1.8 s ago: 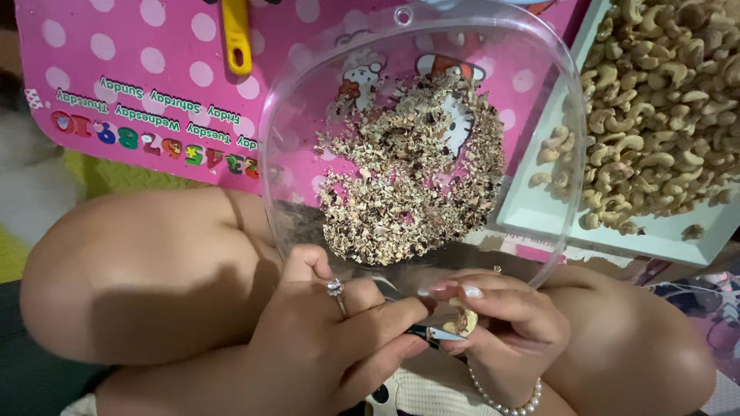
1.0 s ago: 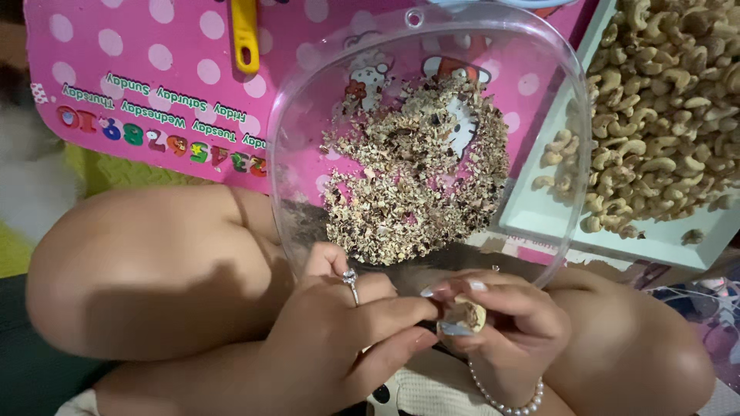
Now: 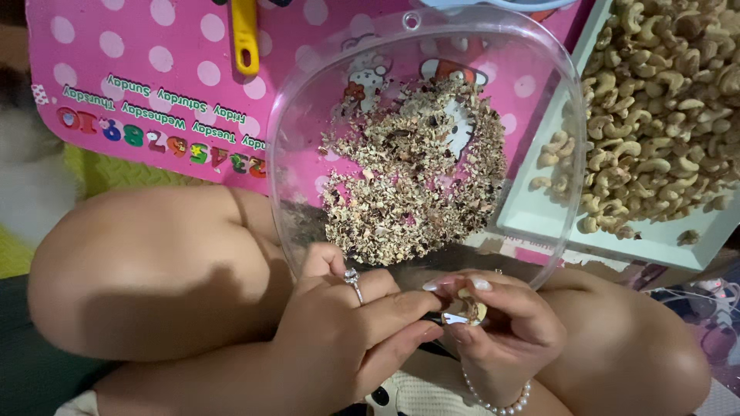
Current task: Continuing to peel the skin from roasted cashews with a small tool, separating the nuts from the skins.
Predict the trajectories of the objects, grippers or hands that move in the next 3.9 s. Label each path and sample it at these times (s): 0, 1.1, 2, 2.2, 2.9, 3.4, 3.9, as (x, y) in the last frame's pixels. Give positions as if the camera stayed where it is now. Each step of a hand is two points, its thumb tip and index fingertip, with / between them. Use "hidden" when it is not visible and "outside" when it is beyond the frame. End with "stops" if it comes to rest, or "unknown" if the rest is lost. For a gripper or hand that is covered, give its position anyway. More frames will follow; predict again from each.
small black-handled peeling knife: (441, 318) (436, 314) (438, 311) (438, 306) (435, 301) (436, 305) (437, 293)
left hand: (433, 323)/(441, 301) (429, 321)/(435, 302) (432, 320)/(436, 303) (433, 313)/(441, 295) (432, 310)/(438, 292) (437, 312)/(441, 299) (429, 297)/(429, 290)
right hand: (458, 321)/(476, 287) (449, 323)/(478, 295) (453, 334)/(489, 303) (458, 326)/(495, 303) (463, 321)/(495, 299) (458, 327)/(494, 305) (459, 313)/(492, 297)

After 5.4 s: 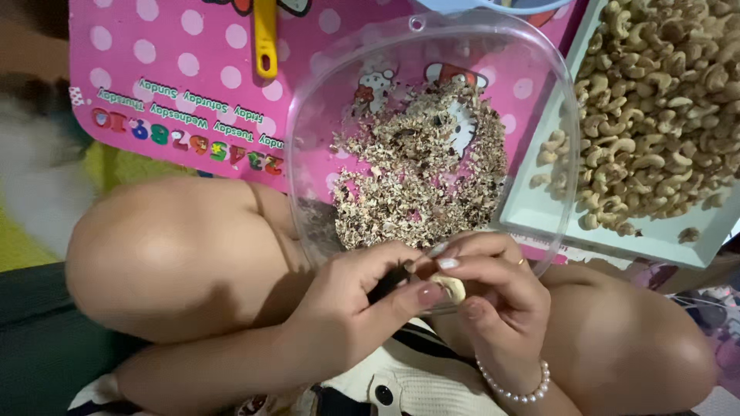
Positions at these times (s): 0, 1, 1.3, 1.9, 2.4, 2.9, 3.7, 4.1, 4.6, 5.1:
small black-handled peeling knife: (405, 274) (434, 294) (436, 305) (433, 307) (433, 315) (429, 302) (431, 302) (428, 287) (430, 301) (427, 297)
roasted cashew nut: (449, 288) (474, 292) (473, 297) (466, 301) (463, 308) (456, 309) (460, 298) (460, 291) stops
left hand: (437, 286)/(440, 281) (431, 299)/(411, 292) (427, 305)/(419, 293) (428, 310)/(416, 296) (420, 316)/(419, 301) (419, 302)/(394, 307) (425, 303)/(405, 304) (425, 290)/(420, 270) (423, 303)/(416, 288) (421, 298)/(417, 281)
right hand: (469, 299)/(447, 268) (456, 312)/(493, 287) (466, 306)/(491, 287) (447, 319)/(475, 289) (452, 321)/(471, 292) (460, 328)/(456, 285) (449, 311)/(471, 287) (447, 300)/(465, 271) (457, 305)/(466, 275) (451, 303)/(465, 275)

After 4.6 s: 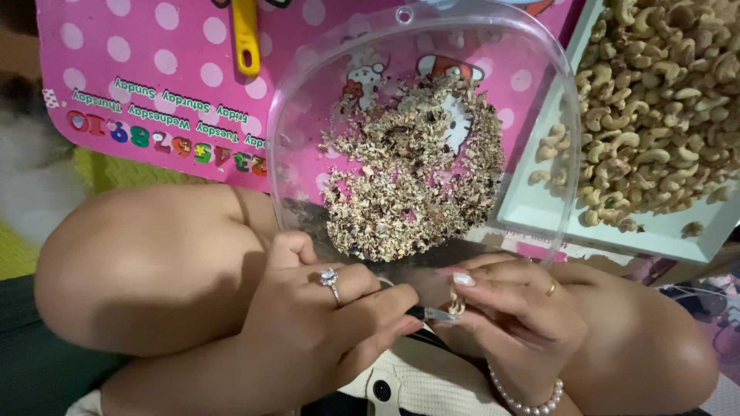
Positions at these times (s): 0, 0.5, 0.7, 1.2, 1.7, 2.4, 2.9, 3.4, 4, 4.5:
small black-handled peeling knife: (422, 312) (419, 306) (419, 305) (419, 308) (419, 305) (420, 309) (418, 294) (420, 306) (418, 293) (419, 285)
roasted cashew nut: (456, 302) (453, 299) (453, 299) (452, 301) (452, 301) (451, 301) (449, 295) (450, 298) (448, 289) (448, 282)
left hand: (415, 314)/(407, 299) (414, 307)/(409, 290) (413, 306)/(410, 293) (409, 312)/(409, 295) (413, 310)/(404, 297) (410, 312)/(402, 300) (410, 299)/(408, 281) (413, 311)/(402, 296) (419, 296)/(409, 280) (419, 290)/(400, 281)
right hand: (451, 313)/(460, 282) (445, 311)/(460, 282) (445, 308)/(460, 280) (440, 309)/(457, 281) (443, 310)/(456, 285) (445, 313)/(456, 288) (442, 307)/(458, 278) (442, 311)/(457, 282) (433, 297)/(453, 276) (436, 290)/(455, 264)

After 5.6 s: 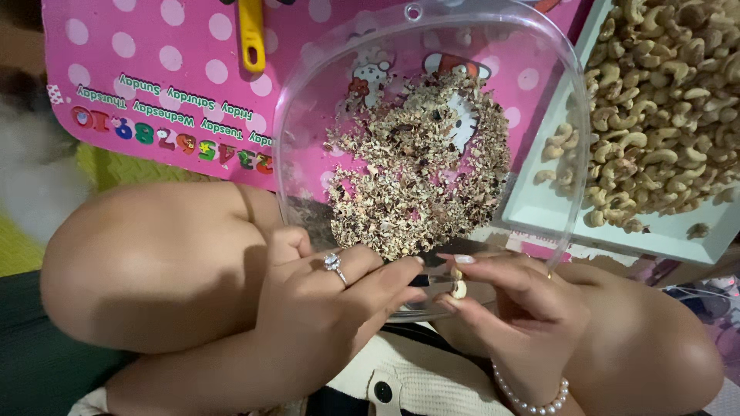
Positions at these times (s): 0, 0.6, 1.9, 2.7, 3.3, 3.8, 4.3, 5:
small black-handled peeling knife: (423, 281) (426, 299) (422, 294) (422, 287) (427, 301) stops
left hand: (426, 283)/(412, 266) (421, 303)/(411, 294) (426, 304)/(407, 284) (425, 288)/(412, 267) (423, 310)/(419, 284) (425, 304)/(405, 283) (422, 304)/(413, 286) (420, 309)/(414, 283)
right hand: (446, 294)/(464, 264) (454, 307)/(472, 282) (445, 304)/(460, 280) (445, 313)/(464, 275) (452, 310)/(490, 286) (454, 306)/(487, 287) stops

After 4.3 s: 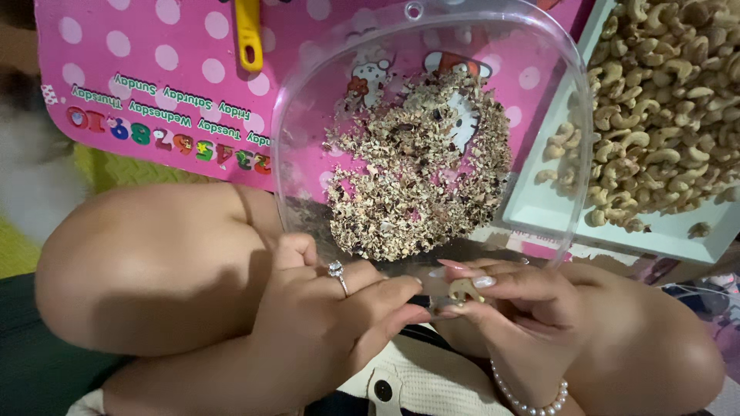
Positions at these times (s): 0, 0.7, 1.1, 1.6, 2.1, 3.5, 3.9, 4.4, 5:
small black-handled peeling knife: (425, 300) (424, 303) (425, 295) (423, 301) (430, 308) (410, 286) (421, 293) (440, 318) (437, 308)
roasted cashew nut: (465, 289) (465, 289) (463, 292) (467, 295) (451, 305) (438, 288) (475, 291) (471, 298) (469, 294)
left hand: (424, 307)/(415, 288) (422, 312)/(415, 285) (429, 306)/(413, 275) (422, 310)/(413, 286) (424, 311)/(411, 294) (424, 298)/(414, 276) (403, 314)/(419, 275) (433, 323)/(437, 296) (432, 316)/(438, 282)
right hand: (459, 307)/(486, 294) (457, 309)/(485, 291) (453, 309)/(479, 291) (454, 315)/(485, 278) (440, 323)/(458, 281) (443, 299)/(446, 278) (479, 308)/(479, 298) (481, 322)/(468, 307) (475, 314)/(470, 306)

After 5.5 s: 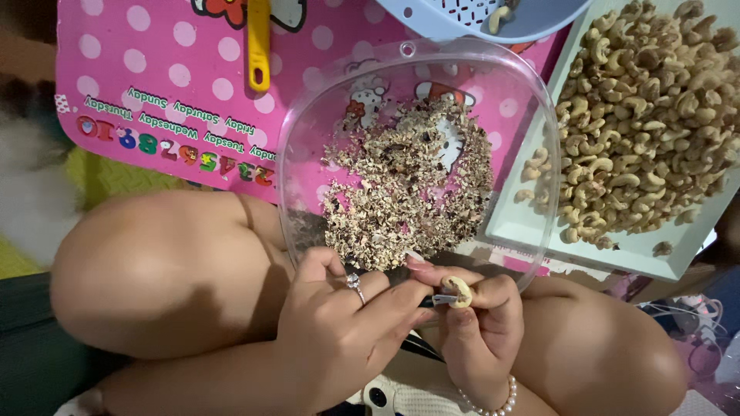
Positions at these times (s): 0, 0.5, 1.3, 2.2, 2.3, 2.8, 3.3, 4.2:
small black-handled peeling knife: (430, 300) (425, 305) (422, 304) (424, 296) (423, 295) (421, 299) (414, 314) (415, 305)
roasted cashew nut: (458, 291) (454, 290) (451, 290) (451, 288) (452, 290) (438, 298) stops
left hand: (423, 303)/(416, 292) (419, 311)/(424, 291) (414, 308)/(418, 290) (420, 300)/(415, 285) (423, 300)/(416, 290) (419, 301)/(417, 283) (414, 322)/(420, 293) (420, 308)/(403, 293)
right hand: (466, 309)/(461, 307) (466, 311)/(462, 304) (462, 311)/(461, 308) (458, 303)/(453, 306) (454, 302)/(454, 306) (445, 315)/(429, 306) (451, 316)/(433, 308) (455, 321)/(426, 308)

